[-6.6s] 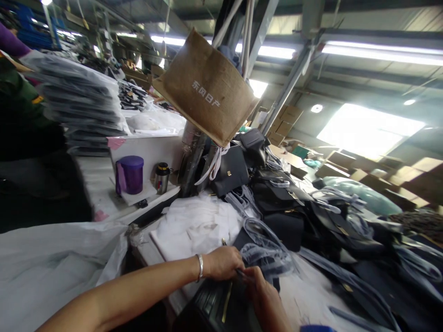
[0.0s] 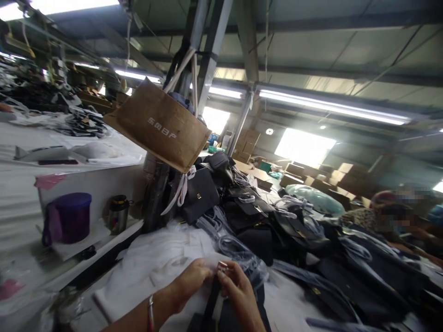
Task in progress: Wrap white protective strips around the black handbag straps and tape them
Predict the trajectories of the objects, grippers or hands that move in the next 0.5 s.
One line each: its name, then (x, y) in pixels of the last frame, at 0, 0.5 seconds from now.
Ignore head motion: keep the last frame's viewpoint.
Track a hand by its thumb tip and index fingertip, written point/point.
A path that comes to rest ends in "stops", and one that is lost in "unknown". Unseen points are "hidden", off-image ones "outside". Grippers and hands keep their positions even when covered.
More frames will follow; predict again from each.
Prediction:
white protective strip: (210, 274) (222, 286)
left hand: (214, 278)/(223, 275) (220, 287)/(233, 285)
right hand: (221, 271)/(220, 269) (233, 270)/(231, 274)

